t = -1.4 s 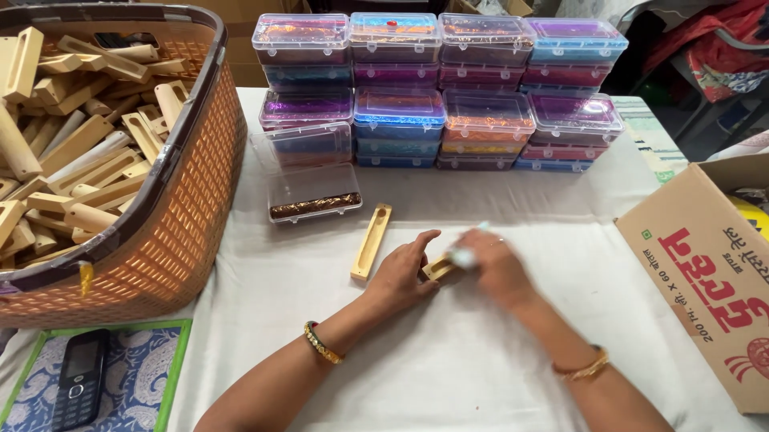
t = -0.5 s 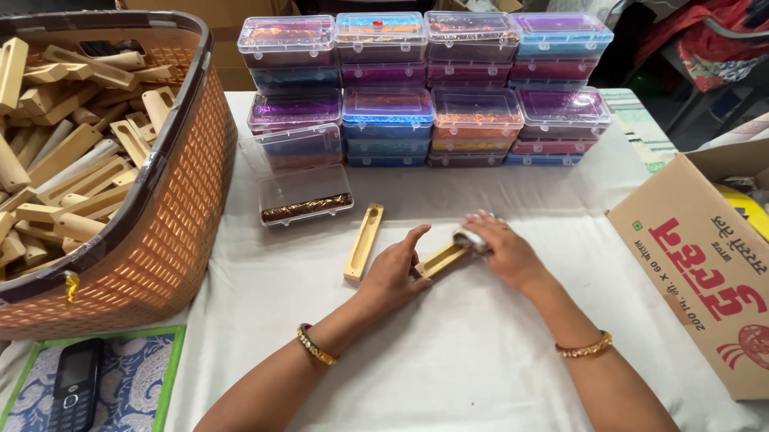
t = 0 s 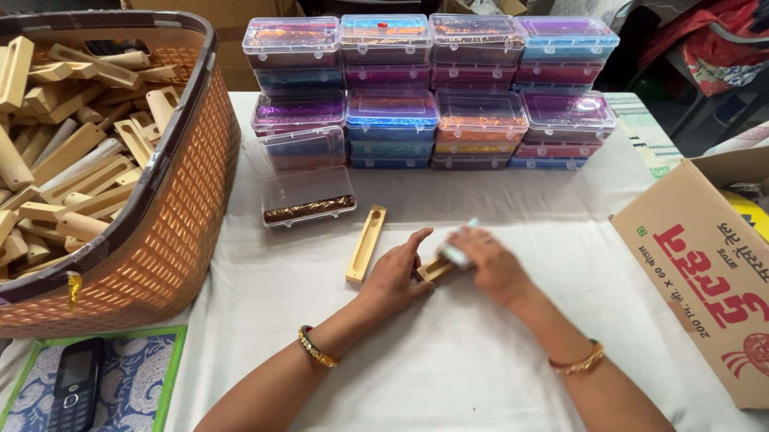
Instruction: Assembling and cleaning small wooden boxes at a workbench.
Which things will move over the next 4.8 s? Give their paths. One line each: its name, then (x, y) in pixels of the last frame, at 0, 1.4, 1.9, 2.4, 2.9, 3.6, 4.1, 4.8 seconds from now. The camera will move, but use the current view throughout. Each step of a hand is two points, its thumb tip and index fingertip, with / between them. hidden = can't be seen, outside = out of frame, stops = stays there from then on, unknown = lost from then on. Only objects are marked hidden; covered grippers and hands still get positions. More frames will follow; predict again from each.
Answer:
light blue patterned cloth: (458, 250) (469, 244) (480, 237) (468, 245) (433, 270) (483, 233) (473, 236) (462, 256)
left hand: (431, 287)/(429, 229) (432, 288)/(428, 227) (431, 287)/(429, 227) (431, 287)/(429, 226) (428, 284)/(428, 226) (433, 283)/(427, 225) (428, 274)/(415, 226) (424, 271)/(423, 230)
right hand: (476, 261)/(448, 242) (487, 252)/(464, 230) (497, 251)/(471, 226) (486, 258)/(457, 236) (451, 272)/(438, 266) (498, 239)/(482, 225) (479, 251)/(459, 233) (453, 260)/(455, 238)

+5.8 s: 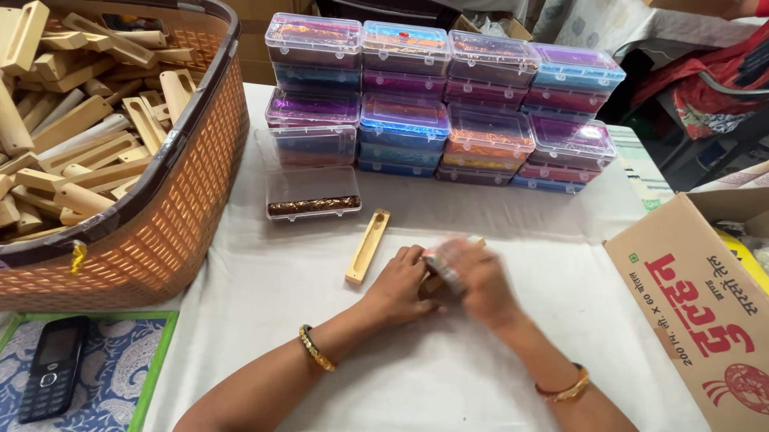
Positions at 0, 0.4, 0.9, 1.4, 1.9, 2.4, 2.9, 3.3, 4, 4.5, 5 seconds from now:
grooved wooden box: (451, 266) (452, 268) (448, 269) (450, 268) (466, 257) (495, 227) stops
grooved wooden box: (368, 246) (368, 246) (368, 246) (368, 246) (368, 246) (409, 248) (440, 245) (418, 229) (414, 216) (421, 227) (424, 248)
light blue patterned cloth: (445, 269) (476, 253) (472, 252) (468, 255) (487, 258) (516, 236) (472, 252) (459, 261) outside (520, 356) (425, 235)
left hand: (438, 304)/(428, 267) (433, 295)/(427, 280) (430, 291)/(432, 255) (430, 296)/(436, 241) (427, 290)/(432, 239) (389, 271)/(392, 237) (411, 244)/(403, 221) (386, 218)/(382, 211) (377, 210)/(374, 203) (390, 217)/(388, 209) (399, 259)/(399, 224)
right hand: (472, 266)/(455, 245) (494, 264)/(474, 242) (493, 266)/(472, 240) (490, 261)/(473, 238) (496, 263)/(471, 244) (525, 244)/(517, 223) (477, 263)/(462, 246) (470, 269)/(454, 247) outside (553, 368)/(497, 327) (440, 245)/(417, 225)

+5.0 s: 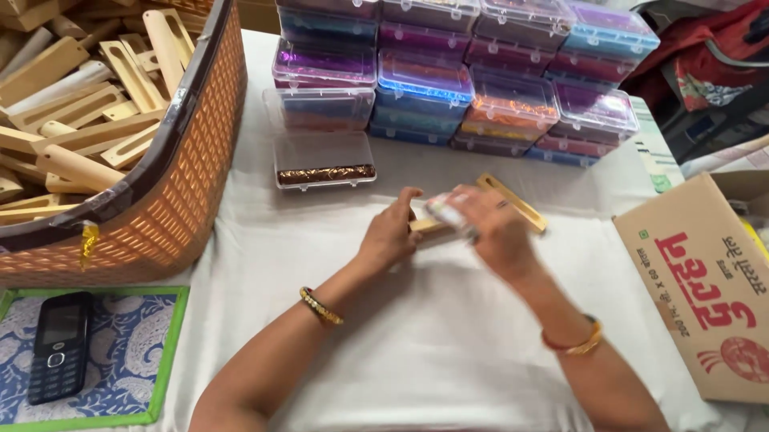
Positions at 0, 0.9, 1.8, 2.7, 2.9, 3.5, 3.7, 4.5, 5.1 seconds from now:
grooved wooden box: (439, 224) (452, 223) (456, 222) (450, 223) (457, 222) (456, 223) (444, 214) (456, 216) (456, 216)
light blue patterned cloth: (452, 214) (482, 210) (443, 233) (468, 212) (439, 234) (482, 204) (482, 204) (473, 214) (455, 246)
left hand: (416, 237)/(417, 200) (424, 244)/(426, 190) (420, 243)/(427, 196) (430, 226)/(435, 222) (425, 230)/(434, 223) (437, 237)/(439, 222) (426, 233)/(427, 214) (447, 224)/(434, 188) (430, 231)/(439, 216)
right hand: (466, 225)/(445, 203) (486, 220)/(472, 197) (456, 243)/(435, 219) (482, 219)/(465, 193) (453, 237)/(438, 210) (495, 212)/(488, 188) (491, 210)/(487, 185) (493, 206)/(488, 184) (484, 223)/(478, 198)

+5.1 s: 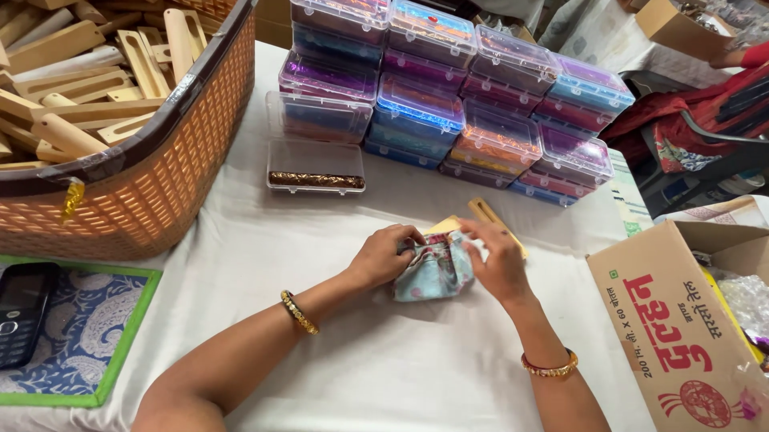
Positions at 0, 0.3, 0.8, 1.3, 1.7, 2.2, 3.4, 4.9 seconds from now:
light blue patterned cloth: (433, 268) (427, 268) (429, 270) (417, 250) (432, 245) (434, 241) (468, 275) (426, 248)
left hand: (411, 252)/(420, 237) (415, 253)/(418, 233) (432, 250)/(439, 228) (396, 225)/(402, 215) (407, 224)/(406, 210) (398, 237)/(406, 217) (448, 269)/(462, 205) (398, 231)/(408, 236)
right hand: (462, 247)/(459, 223) (437, 275)/(428, 254) (441, 259)/(439, 249) (443, 271)/(445, 243) (479, 247)/(471, 243) (481, 248)/(474, 245) (484, 275)/(485, 243) (439, 272)/(424, 241)

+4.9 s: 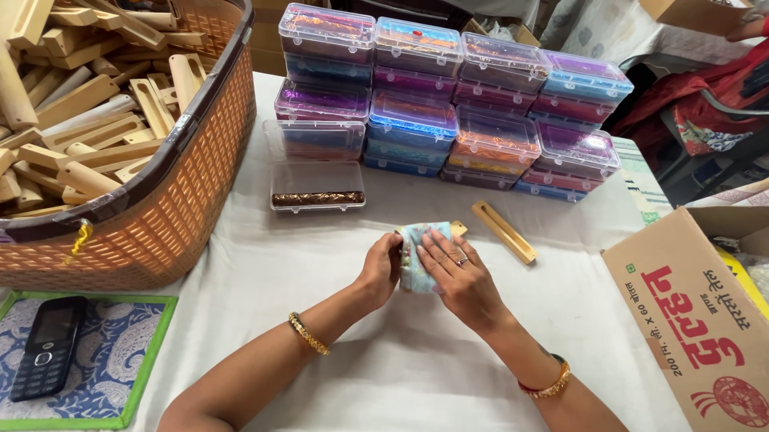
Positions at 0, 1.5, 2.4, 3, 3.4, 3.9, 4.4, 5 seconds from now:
light blue patterned cloth: (424, 254) (454, 234) (419, 254) (426, 250) (418, 260) (442, 242) (459, 238) (457, 235)
left hand: (398, 238)/(408, 243) (424, 274)/(415, 228) (411, 274)/(414, 224) stops
right hand: (439, 277)/(421, 248) (469, 246)/(461, 220) (444, 266)/(419, 247) (455, 266)/(426, 242) (446, 271)/(422, 248) (455, 249)/(433, 232) (468, 246)/(453, 226) (470, 247)/(451, 228)

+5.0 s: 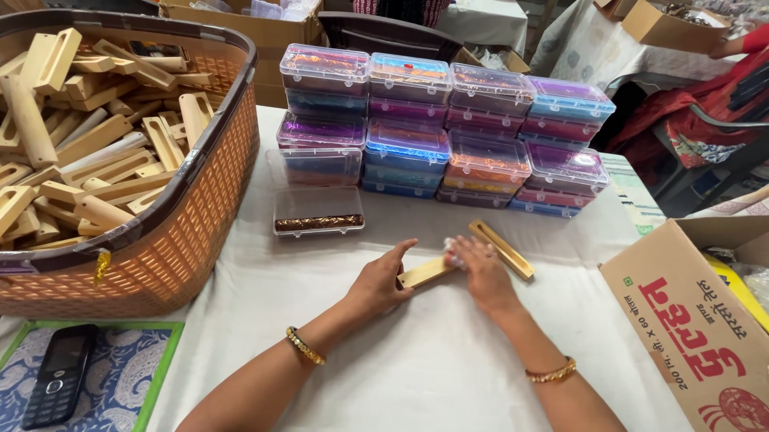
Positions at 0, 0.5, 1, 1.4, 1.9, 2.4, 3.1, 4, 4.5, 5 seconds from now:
grooved wooden box: (431, 270) (434, 270) (432, 269) (437, 257) (439, 257) (438, 263) (441, 268) (419, 270) (411, 256) (452, 268)
light blue patterned cloth: (455, 252) (461, 251) (458, 250) (423, 261) (427, 257) (467, 252) (451, 266) (430, 273) (440, 258) (483, 248)
left hand: (411, 293)/(413, 239) (412, 295)/(413, 241) (413, 285)/(410, 255) (405, 268)/(402, 266) (406, 268)/(403, 266) (412, 275)/(415, 263) (424, 282)/(442, 259) (408, 270)/(420, 247) (394, 249)/(391, 239) (432, 283)/(433, 268)
right hand: (469, 263)/(450, 244) (471, 258)/(459, 242) (473, 261)/(455, 240) (451, 274)/(426, 249) (451, 269)/(430, 245) (466, 257)/(463, 237) (438, 279)/(440, 249) (429, 282)/(428, 252) (440, 269)/(437, 247) (480, 256)/(484, 237)

